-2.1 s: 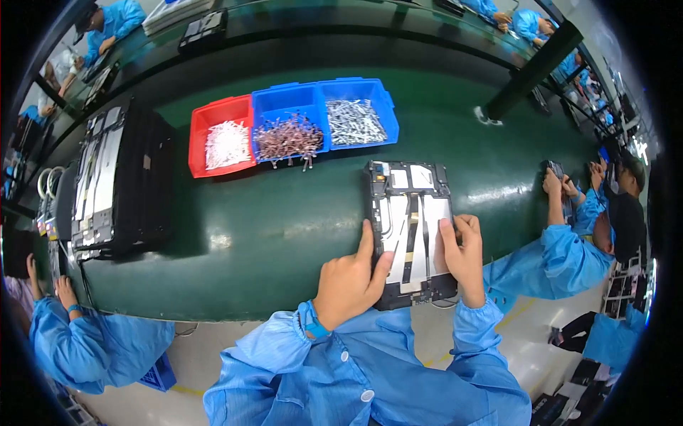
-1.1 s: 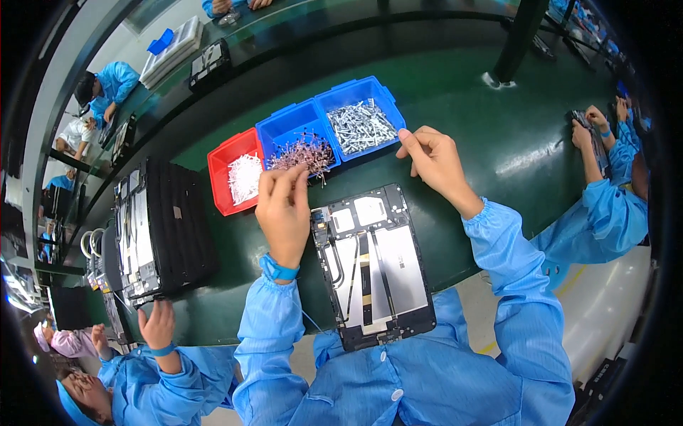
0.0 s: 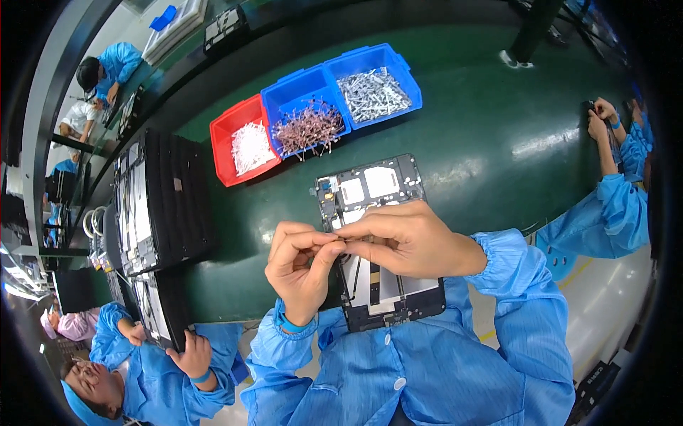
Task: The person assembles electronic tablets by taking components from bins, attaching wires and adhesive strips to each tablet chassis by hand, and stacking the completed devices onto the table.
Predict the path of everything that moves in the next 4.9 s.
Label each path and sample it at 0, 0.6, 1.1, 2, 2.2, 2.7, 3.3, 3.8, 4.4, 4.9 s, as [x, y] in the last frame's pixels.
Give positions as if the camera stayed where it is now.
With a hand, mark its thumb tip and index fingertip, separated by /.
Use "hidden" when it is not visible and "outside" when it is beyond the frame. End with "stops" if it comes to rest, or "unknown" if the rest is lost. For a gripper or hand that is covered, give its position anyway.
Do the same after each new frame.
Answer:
thin pink wire: [340, 241] [329, 236] [325, 223] [324, 222] [324, 223] [323, 223] [319, 222] [323, 221] [338, 216] hidden
left hand: [341, 243]/[330, 236] [329, 242]/[311, 224] [318, 225]/[316, 224] [320, 224]/[315, 226] [322, 224]/[316, 226] [316, 226]/[309, 226] [314, 223]/[308, 227] [317, 224]/[311, 226] [331, 219]/[321, 216] [315, 203]/[311, 207]
right hand: [354, 251]/[341, 234] [345, 240]/[348, 233] [341, 228]/[341, 222] [339, 226]/[342, 221] [339, 226]/[340, 221] [338, 226]/[343, 222] [340, 230]/[345, 224] [343, 227]/[346, 222] [354, 213]/[359, 209] [390, 99]/[393, 98]

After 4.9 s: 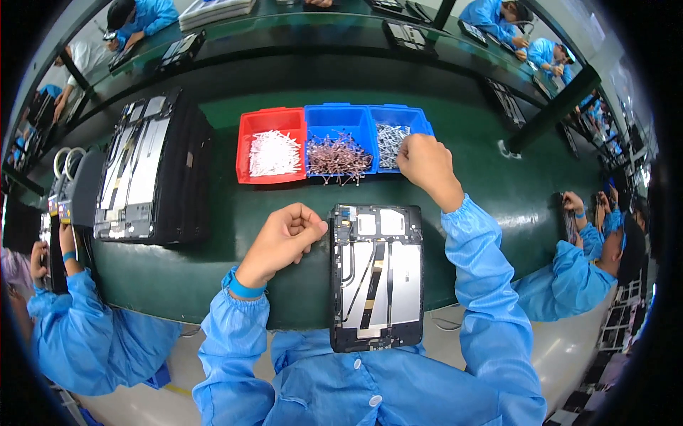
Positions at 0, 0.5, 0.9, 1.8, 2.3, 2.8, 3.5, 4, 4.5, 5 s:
open tablet chassis: [377, 277] [377, 277] [377, 277] [377, 277] [377, 277] [365, 277] [375, 205] [381, 211] [372, 208] [391, 213]
small silver strip: hidden [395, 156] [376, 176] [338, 219] [394, 237] [403, 220] [473, 292] [457, 282] [454, 278] [448, 272]
left hand: [327, 226]/[320, 228] [330, 222]/[323, 227] [333, 221]/[330, 221] [311, 206]/[312, 211] [321, 257]/[305, 260] [317, 270]/[313, 272] [374, 254]/[367, 232] [375, 254]/[370, 213] [374, 254]/[369, 249] [377, 249]/[375, 209]
right hand: [407, 156]/[408, 155] [402, 157]/[403, 155] [386, 180]/[385, 178] [360, 238]/[361, 232] [400, 238]/[401, 236] [409, 220]/[407, 222] [481, 288]/[479, 281] [466, 281]/[462, 276] [458, 281]/[463, 275] [455, 266]/[450, 261]

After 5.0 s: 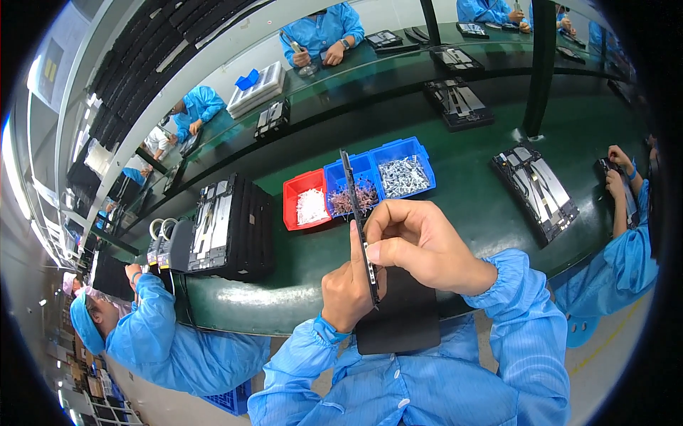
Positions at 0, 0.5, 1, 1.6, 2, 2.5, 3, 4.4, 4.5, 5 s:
open tablet chassis: [361, 229] [376, 228] [343, 228] [402, 290] [411, 281] [498, 234] [487, 198] [456, 191] stops
open tablet chassis: [459, 103] [459, 103] [459, 103] [459, 103] [459, 103] [459, 103] [459, 103] [397, 112] [424, 150] [430, 281]
left hand: [378, 261]/[356, 229] [377, 263]/[367, 231] [362, 282]/[362, 275] [365, 298]/[355, 273] [380, 300]/[364, 270] [407, 267]/[400, 237] [342, 252]/[337, 235] [351, 225]/[346, 223] [351, 225]/[347, 223] [341, 230]/[340, 224]
right hand: [371, 253]/[373, 251] [386, 257]/[384, 233] [415, 212]/[414, 168] [441, 295]/[445, 271] [453, 293]/[463, 263] [522, 233]/[523, 218] [511, 193]/[513, 180] [453, 109]/[453, 131] [489, 149]/[476, 161] [481, 318]/[464, 317]

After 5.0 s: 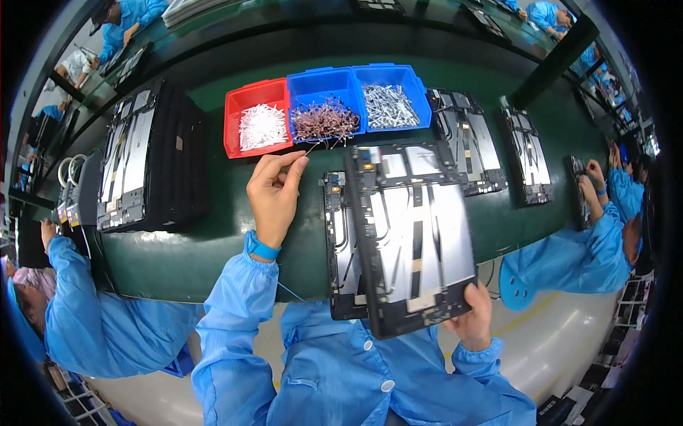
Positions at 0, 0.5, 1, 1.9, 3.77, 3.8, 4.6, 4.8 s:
open tablet chassis: [412, 236] [375, 243] [375, 238] [375, 244] stops
thin pink wire: [313, 149] [312, 212] [345, 244] [337, 233] [324, 216] [324, 216] [333, 212] [331, 213]
left hand: [302, 162]/[300, 154] [299, 221]/[302, 218] [345, 249]/[347, 242] [317, 244]/[329, 229] [314, 217]/[312, 217] [314, 217]/[312, 217] [323, 213]/[317, 209] [327, 210]/[320, 206]
right hand: [473, 284]/[448, 280] [423, 299]/[436, 263] [414, 248]/[432, 213] [353, 241]/[355, 236] [342, 223]/[352, 218] [342, 223]/[353, 218] [353, 213]/[359, 210] [353, 200]/[357, 197]

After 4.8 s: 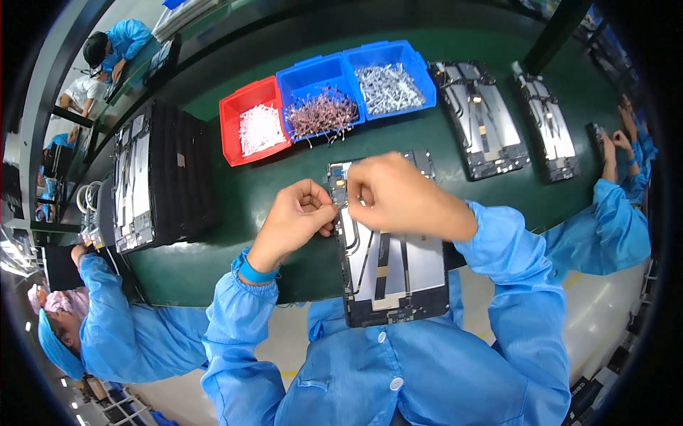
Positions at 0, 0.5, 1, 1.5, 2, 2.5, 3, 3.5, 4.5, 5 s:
open tablet chassis: [388, 239] [388, 239] [388, 239] [388, 239] [388, 239] [388, 239] [367, 238] [362, 233] [346, 135] [347, 136]
small silver strip: hidden hidden [396, 85] [348, 194] [348, 202] [414, 172] [428, 158] [533, 136] [421, 227] [419, 220]
left hand: [336, 207]/[329, 203] [323, 210]/[319, 213] [322, 204]/[319, 208] [330, 186]/[333, 184] [329, 189]/[344, 200] [297, 178]/[284, 181] [322, 229]/[312, 240] [344, 245]/[344, 225] [368, 196]/[346, 142] [375, 198]/[364, 188]
right hand: [360, 195]/[364, 191] [391, 102]/[390, 98] [401, 88]/[401, 85] [374, 207]/[371, 192] [362, 202]/[362, 198] [420, 170]/[420, 169] [433, 158]/[432, 160] [560, 124]/[540, 133] [440, 224]/[437, 215] [430, 224]/[439, 215]

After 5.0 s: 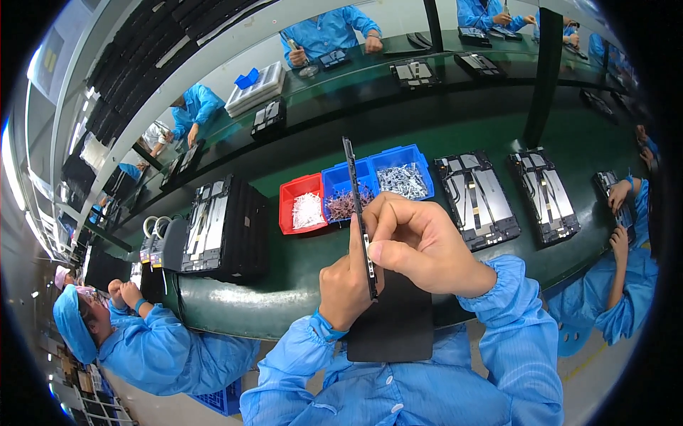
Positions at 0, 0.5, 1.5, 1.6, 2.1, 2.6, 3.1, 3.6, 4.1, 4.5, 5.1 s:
open tablet chassis: [361, 218] [366, 218] [349, 235] [373, 260] [396, 300] [406, 290] [499, 207] [492, 195] [477, 198] stops
thin pink wire: hidden hidden hidden hidden hidden hidden [361, 223] [332, 256] [359, 279] [358, 287] [353, 275]
left hand: [380, 263]/[371, 255] [374, 257]/[371, 263] [366, 291]/[364, 280] [368, 289]/[369, 277] [363, 304]/[351, 276] [359, 298]/[351, 268] [356, 232]/[353, 227] [327, 259]/[329, 256] [354, 284]/[350, 272] [347, 295]/[355, 280] [348, 278]/[348, 274]
right hand: [373, 257]/[381, 254] [380, 239]/[379, 236] [434, 219]/[432, 176] [435, 245]/[430, 210] [436, 294]/[441, 270] [449, 290]/[454, 263] [522, 197]/[523, 188] [509, 178]/[511, 173] [384, 288]/[378, 259] [366, 297]/[367, 290] [365, 277]/[365, 273]

